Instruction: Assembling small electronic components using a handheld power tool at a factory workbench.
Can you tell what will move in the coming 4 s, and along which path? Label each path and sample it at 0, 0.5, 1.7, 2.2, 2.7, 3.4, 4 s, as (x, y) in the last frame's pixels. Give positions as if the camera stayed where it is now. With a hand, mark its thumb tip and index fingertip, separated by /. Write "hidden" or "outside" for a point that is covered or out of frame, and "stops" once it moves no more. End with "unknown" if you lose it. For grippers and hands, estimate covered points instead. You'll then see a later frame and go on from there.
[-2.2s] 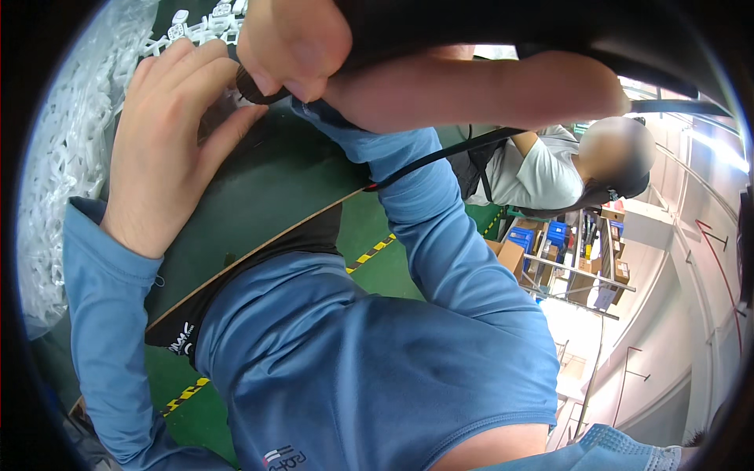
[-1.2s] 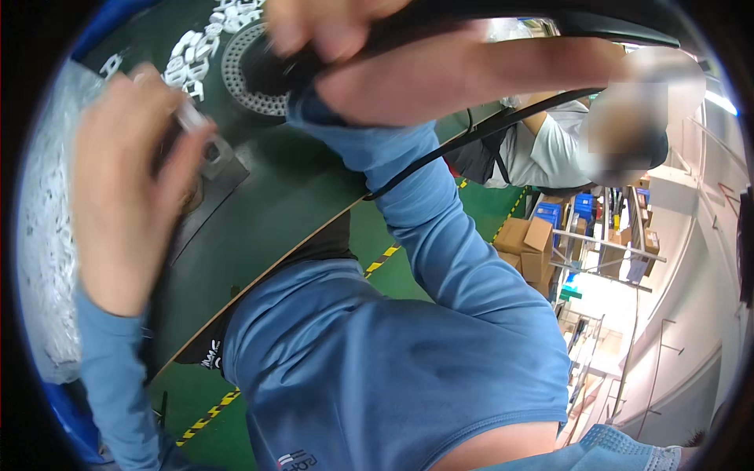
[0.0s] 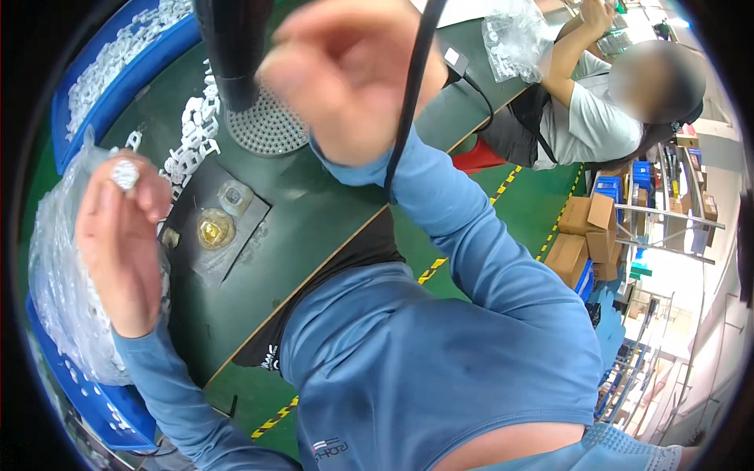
small white plastic cap: (125, 174) (195, 194) (214, 182) (230, 189) hidden hidden (208, 169)
white plastic frame: (133, 140) (133, 140) (133, 140) (133, 140) (137, 126) (189, 193) (203, 172)
left hand: (103, 175)/(136, 159) (179, 198)/(205, 182) (160, 181)/(172, 175) (104, 188)/(92, 182) (121, 125)/(122, 108) (170, 192)/(177, 192) (184, 171)/(198, 163)
right hand: (239, 88)/(284, 34) (207, 211)/(184, 190) (230, 204)/(218, 173) (238, 215)/(233, 190) (235, 214)/(235, 196) (208, 199)/(182, 190) (206, 198)/(182, 158)

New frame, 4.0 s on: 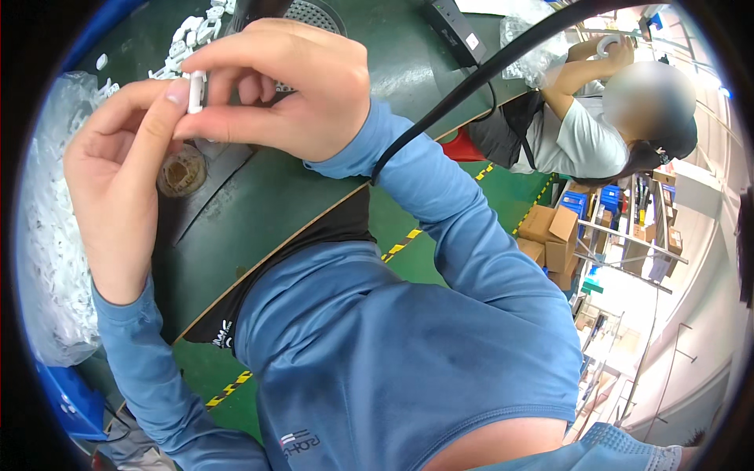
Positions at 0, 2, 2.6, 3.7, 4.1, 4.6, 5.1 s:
black electric screwdriver: (262, 9) (335, 20) (348, 23) (327, 31) (288, 27) (309, 14) (407, 19)
small white plastic cap: (200, 92) (200, 137) (204, 133) (213, 129) (215, 127) (215, 125) (205, 135)
white plastic frame: (194, 92) (199, 136) (202, 134) (211, 131) (213, 129) (212, 127) (203, 136)
left hand: (170, 91)/(187, 86) (206, 147)/(194, 112) (214, 151)/(194, 113) (211, 142)/(196, 114) (213, 138)/(195, 111) (237, 109)/(221, 75) (209, 146)/(198, 122)
right hand: (189, 126)/(178, 65) outside (303, 13)/outside unknown

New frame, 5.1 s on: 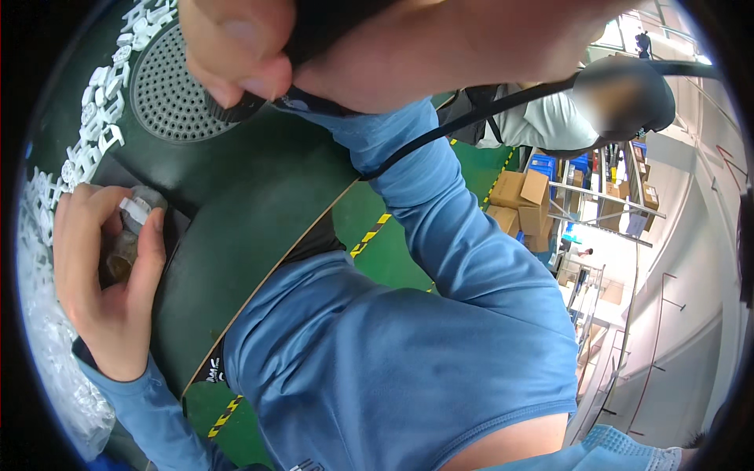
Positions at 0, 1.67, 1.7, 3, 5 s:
black electric screwdriver: (336, 24) outside outside outside hidden
small white plastic cap: (135, 210) (143, 212) (143, 212) (144, 191) hidden
white plastic frame: (133, 212) (142, 215) (142, 215) (143, 194) hidden
left hand: (143, 219)/(122, 204) (120, 211)/(105, 202) (117, 208)/(102, 204) (143, 203)/(123, 185) unknown

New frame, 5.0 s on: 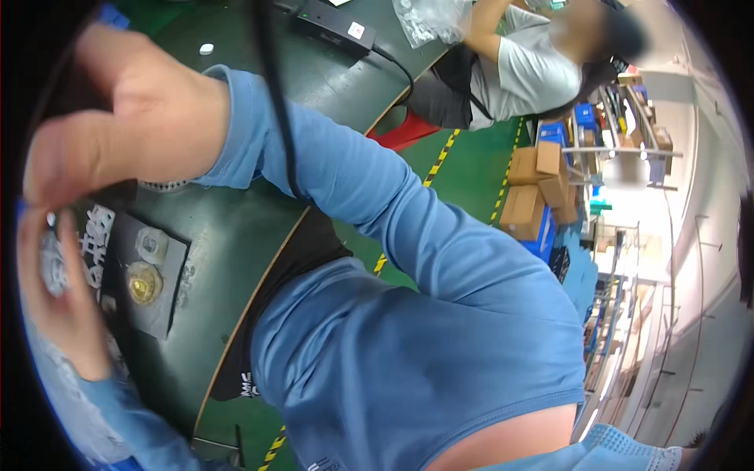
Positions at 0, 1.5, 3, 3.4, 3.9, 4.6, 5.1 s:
round perforated screw tray: (165, 183) (211, 123) (190, 158) (188, 151) stops
small white plastic cap: (51, 219) (51, 219) (51, 219) (80, 234) (141, 260) (167, 239) (167, 238)
left hand: (61, 222)/(51, 199) (101, 231)/(97, 231) (108, 246)/(103, 243) (59, 218)/(53, 200) (117, 248)/(153, 249) (113, 248)/(114, 244) (160, 242)/(134, 233)

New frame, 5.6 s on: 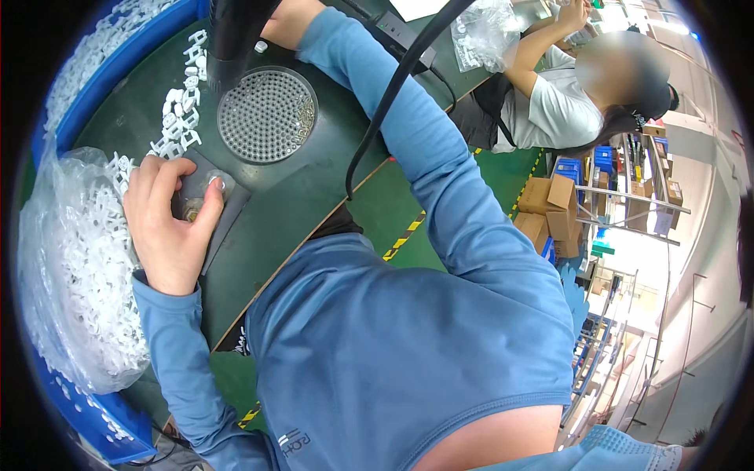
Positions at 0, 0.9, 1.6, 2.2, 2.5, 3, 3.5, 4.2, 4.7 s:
black electric screwdriver: (238, 29) (238, 29) (238, 29) (238, 29) (238, 29) (238, 29) (233, 67) (251, 61) (310, 66)
small white plastic cap: (216, 181) hidden (182, 179) (221, 178) (221, 180) stops
white plastic frame: hidden (222, 188) (182, 175) (219, 181) (219, 183) stops
left hand: (211, 185)/(191, 174) (215, 193)/(211, 181) (175, 198)/(171, 182) (170, 172)/(165, 159) (173, 175)/(168, 167) (200, 189)/(183, 171) (222, 198)/(201, 173) (217, 193)/(201, 173) (226, 194)/(207, 176)
right hand: (237, 30)/(233, 25) (222, 177)/(220, 179) (198, 200)/(182, 166) (236, 192)/(220, 175) (235, 187)/(218, 171) (250, 161)/(262, 112) (184, 16)/outside (205, 23)/outside (232, 149)/(192, 7)

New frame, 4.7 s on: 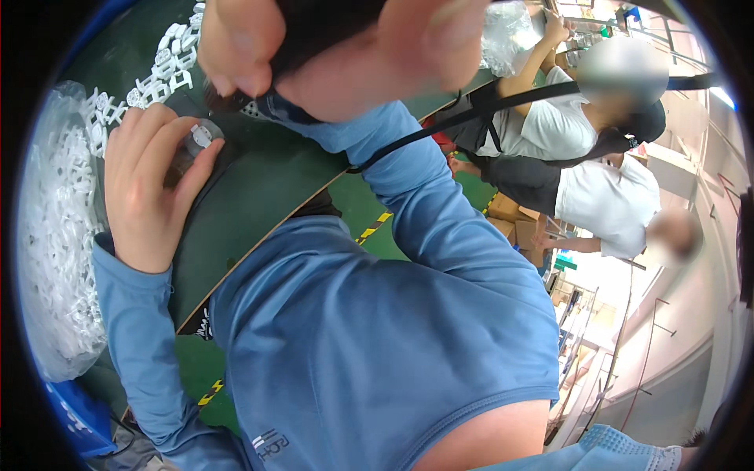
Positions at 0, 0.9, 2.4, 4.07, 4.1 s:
black electric screwdriver: (324, 26) outside outside outside outside
small white plastic cap: (201, 135) (316, 1) outside outside outside
white plastic frame: (200, 138) (314, 3) outside outside outside
left hand: (205, 149)/(189, 123) (306, 12)/outside outside outside outside

